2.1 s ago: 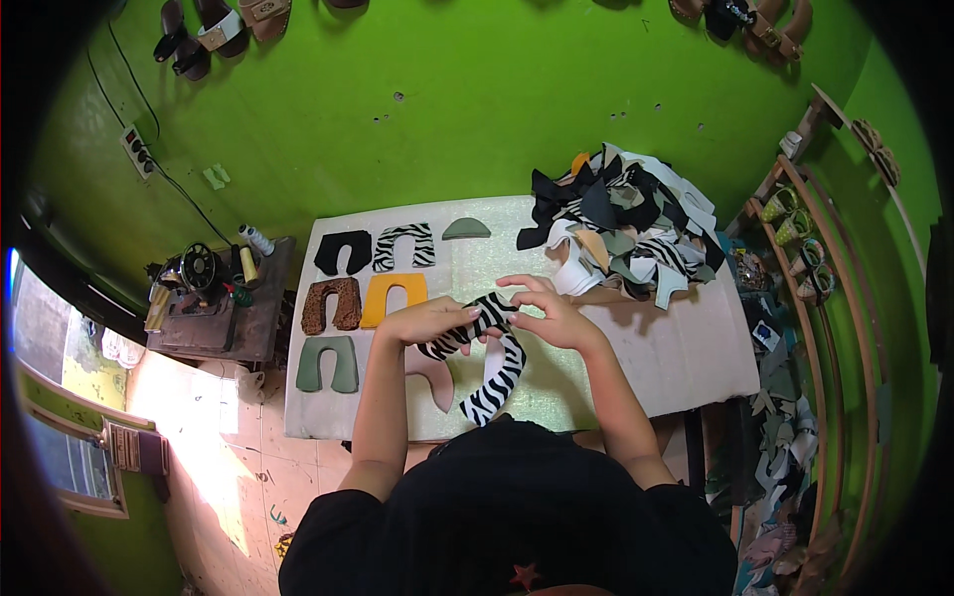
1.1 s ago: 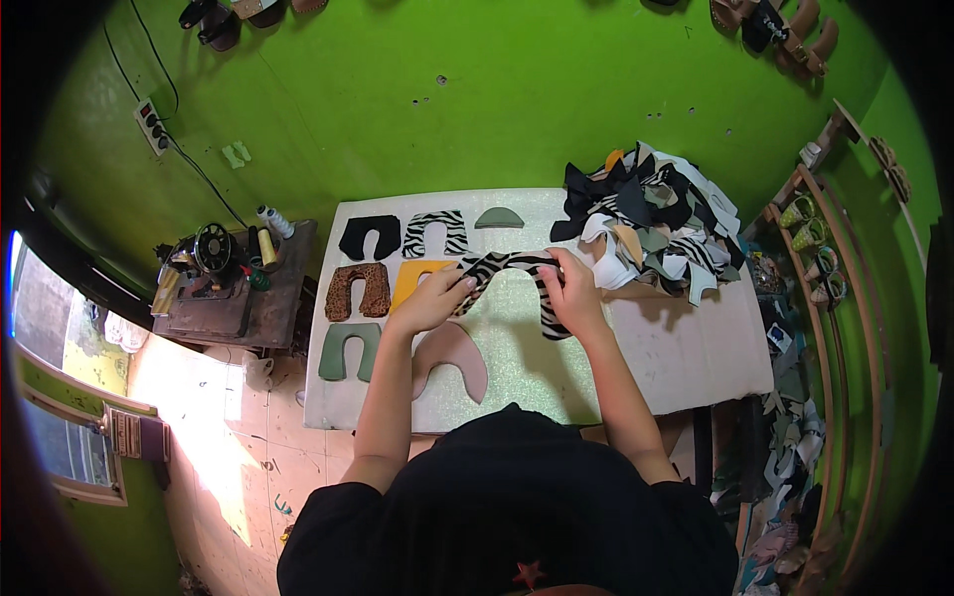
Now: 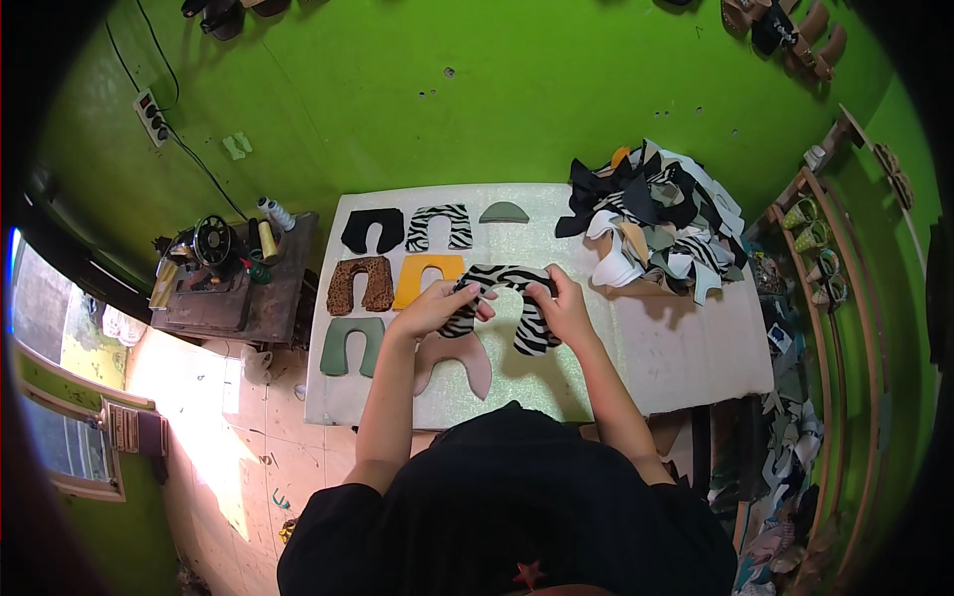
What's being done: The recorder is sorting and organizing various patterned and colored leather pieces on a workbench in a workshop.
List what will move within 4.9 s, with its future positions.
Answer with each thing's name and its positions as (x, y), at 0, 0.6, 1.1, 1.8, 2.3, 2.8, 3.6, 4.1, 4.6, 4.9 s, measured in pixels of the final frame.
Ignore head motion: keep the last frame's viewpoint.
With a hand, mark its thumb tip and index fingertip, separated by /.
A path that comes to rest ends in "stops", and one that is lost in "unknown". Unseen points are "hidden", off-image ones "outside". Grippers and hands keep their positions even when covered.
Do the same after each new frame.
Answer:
zebra-print U-shaped leather pieces: (505, 276) (488, 277) (476, 267) (446, 216) stops
left hand: (478, 287)/(492, 295) (466, 297)/(479, 298) (456, 282)/(465, 286) (421, 244)/(418, 232) (418, 238)/(420, 226) (433, 248)/(429, 233) (596, 290)/(597, 280) (635, 273)/(634, 267) (641, 261)/(639, 237) (636, 230)/(626, 207)
right hand: (529, 284)/(543, 287) (518, 287)/(522, 264) (499, 294)/(494, 283) (474, 237)/(483, 225) (464, 236)/(471, 223) (484, 253)/(488, 244) (613, 267)/(610, 262) (682, 209)/(689, 199) (678, 212)/(686, 207) (697, 210)/(702, 215)

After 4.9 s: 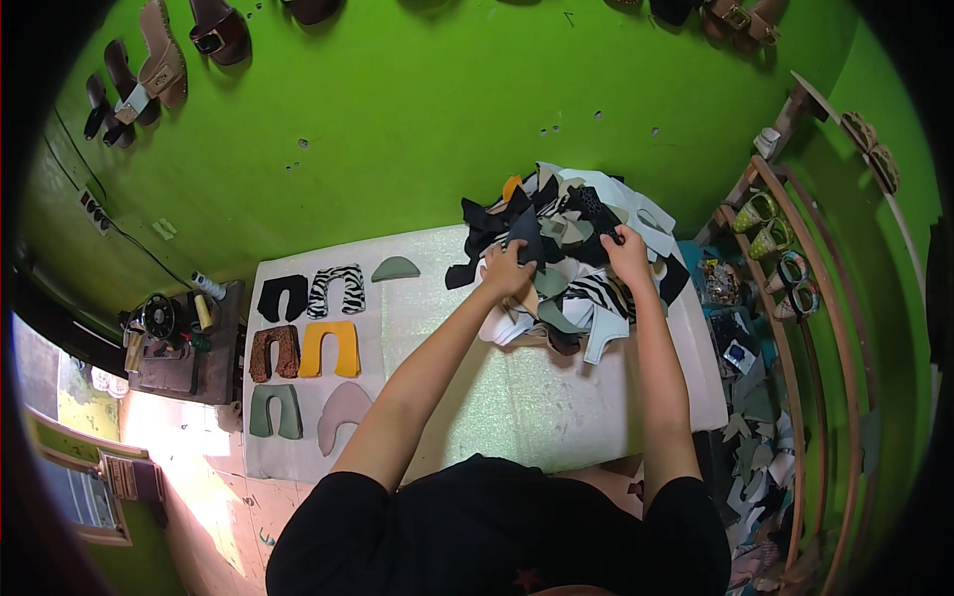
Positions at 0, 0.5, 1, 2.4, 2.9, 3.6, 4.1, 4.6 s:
black textured U-shaped leather piece: (599, 221) (629, 228) (624, 241) (621, 265) (609, 276) (628, 292) (532, 314) (480, 337)
black U-shaped leather piece: hidden hidden (528, 235) (543, 210) (515, 298) (511, 287) (489, 337) (459, 355)
left hand: (535, 268)/(523, 242) (514, 252)/(512, 245) (534, 317)/(546, 307) (536, 187)/(536, 183) (504, 317)/(500, 305) (511, 302)/(507, 292) (483, 350)/(501, 336) (436, 362)/(449, 345)
right hand: (603, 237)/(613, 239) (647, 218)/(649, 218) (634, 227)/(634, 225) (620, 254)/(626, 250) (618, 277)/(628, 281) (632, 288)/(638, 289) (530, 325)/(528, 321) (489, 348)/(493, 345)

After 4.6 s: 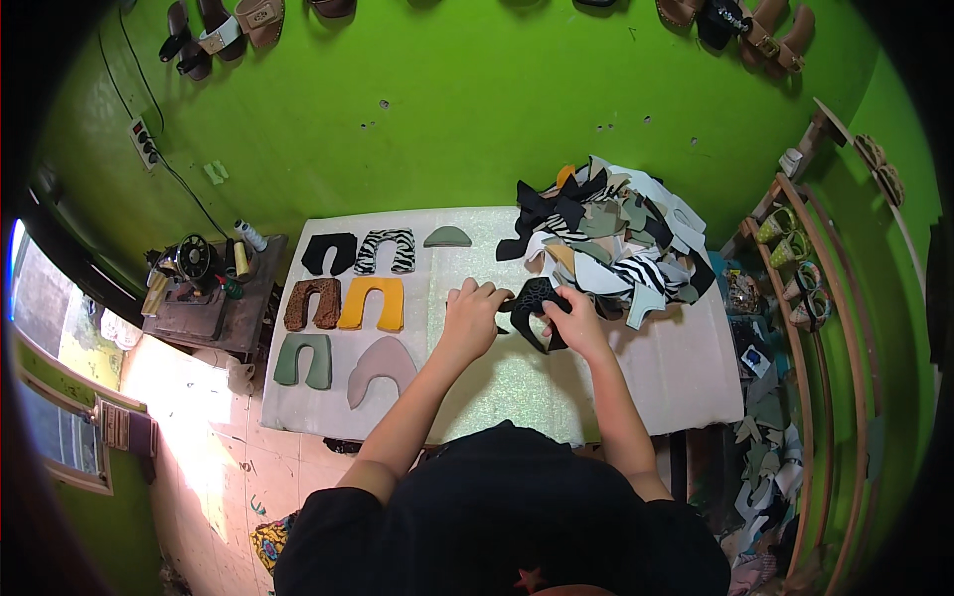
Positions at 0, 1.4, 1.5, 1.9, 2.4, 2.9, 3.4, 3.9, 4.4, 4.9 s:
black textured U-shaped leather piece: (535, 294) (516, 289) (514, 289) (486, 296) (498, 342) (503, 330) (447, 316) (409, 298) (371, 309) (328, 294)
black U-shaped leather piece: (514, 307) (564, 293) (575, 294) (572, 340) (531, 316) (523, 318) (454, 318) (415, 301) (374, 311) (333, 297)
left hand: (493, 311)/(507, 297) (499, 321)/(508, 304) (494, 319)/(503, 302) (477, 309)/(492, 297) (505, 323)/(524, 324) (493, 341)/(508, 339) (425, 347)/(441, 336) (374, 317)/(393, 307) (352, 319)/(362, 308) (317, 306)/(326, 296)
right hand: (544, 303)/(546, 303) (568, 296)/(570, 282) (578, 297)/(581, 278) (560, 343)/(555, 342) (524, 320)/(529, 307) (515, 321)/(520, 302) (463, 320)/(467, 317) (438, 297)/(441, 306) (408, 324)/(411, 321) (350, 306)/(344, 304)

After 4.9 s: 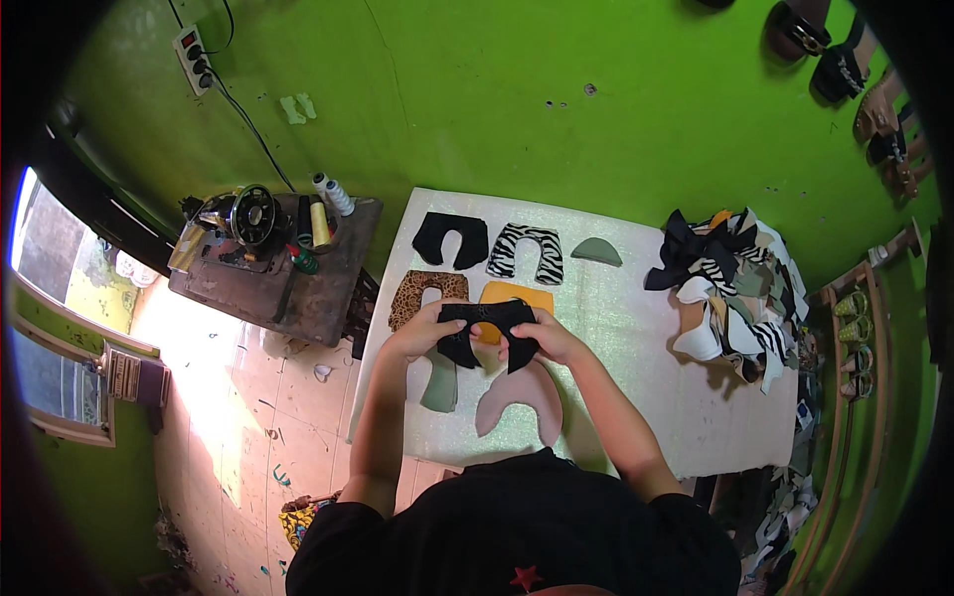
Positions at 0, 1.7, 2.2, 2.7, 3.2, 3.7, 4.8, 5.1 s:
black textured U-shaped leather piece: (486, 311) (454, 222) stops
green half-moon leather pieces: hidden hidden (733, 300) (733, 300) (749, 271) (742, 281) (741, 309) (735, 313)
left hand: (464, 322)/(475, 309) (523, 307)/(521, 285) (655, 377)/(659, 355) (724, 346)/(726, 321) (735, 306)/(732, 276) (734, 293)/(730, 262) (727, 286)/(728, 292) (709, 295)/(716, 298)
right hand: (514, 331)/(501, 324) (616, 351)/(622, 338) (707, 380)/(714, 370) (764, 313)/(780, 300) (762, 274)/(767, 268) (766, 290)/(771, 284) (748, 308)/(751, 303) (751, 314)/(755, 311)

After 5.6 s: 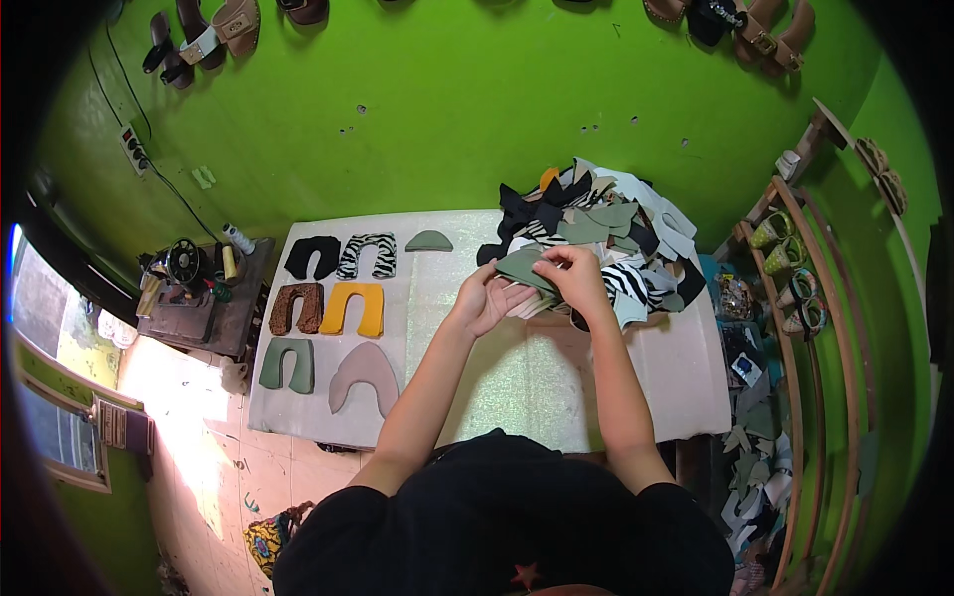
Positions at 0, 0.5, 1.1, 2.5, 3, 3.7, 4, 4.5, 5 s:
green half-moon leather pieces: (523, 268) (504, 272) (443, 261) (436, 240) stops
green half-moon leather piece: (613, 216) (613, 216) (613, 216) (613, 216) (614, 218) (657, 221) (651, 220) (654, 229) (654, 229)
green U-shaped leather piece: hidden hidden hidden hidden hidden (579, 258) (573, 255) (546, 217) (560, 201)
green U-shaped leather piece: hidden hidden hidden hidden hidden hidden (602, 227) (588, 224) (597, 198)
left hand: (495, 260)/(522, 261) (478, 263)/(500, 262) (430, 268)/(432, 263) (432, 252)/(433, 246) (562, 251)/(567, 242) (575, 255)/(580, 245) (554, 253)/(562, 251) (541, 221)/(540, 215) (552, 187)/(549, 184)
right hand: (535, 267)/(544, 260) (511, 272)/(522, 266) (460, 264)/(468, 265) (460, 261)/(465, 252) (629, 222)/(641, 226) (669, 223)/(672, 223) (661, 219)/(667, 216) (596, 237)/(600, 216) (608, 209)/(603, 200)

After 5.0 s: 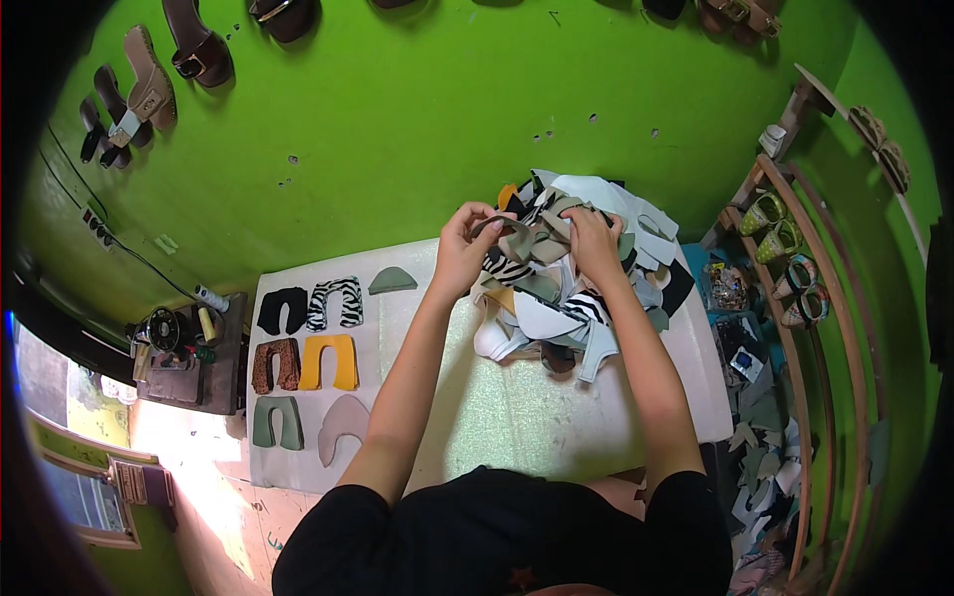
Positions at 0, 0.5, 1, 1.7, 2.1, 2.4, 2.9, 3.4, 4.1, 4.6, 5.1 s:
green U-shaped leather piece: (511, 235) (521, 215) (535, 262) (526, 294) (532, 271) (545, 251) (509, 316) (523, 297) (452, 306) (432, 358) (400, 370)
green U-shaped leather piece: (560, 215) (591, 198) (619, 165) (567, 215) (599, 181) (611, 161) (549, 237) (575, 243) (572, 258) (474, 361) (409, 373)
left hand: (500, 222)/(497, 218) (495, 206)/(494, 205) (535, 255)/(528, 253) (532, 280)/(527, 279) (520, 258)/(516, 259) (508, 236)/(515, 236) (496, 324)/(490, 312) (525, 310)/(513, 289) (434, 280)/(441, 278) (417, 327)/(438, 315) (374, 353)/(415, 345)
right hand: (573, 226)/(568, 216) (588, 202)/(599, 197) (654, 158)/(654, 157) (588, 203)/(591, 185) (609, 169)/(616, 173) (632, 155)/(626, 178) (569, 240)/(568, 226) (593, 270)/(578, 258) (584, 246)/(580, 241) (430, 368)/(447, 373) (401, 336)/(419, 355)

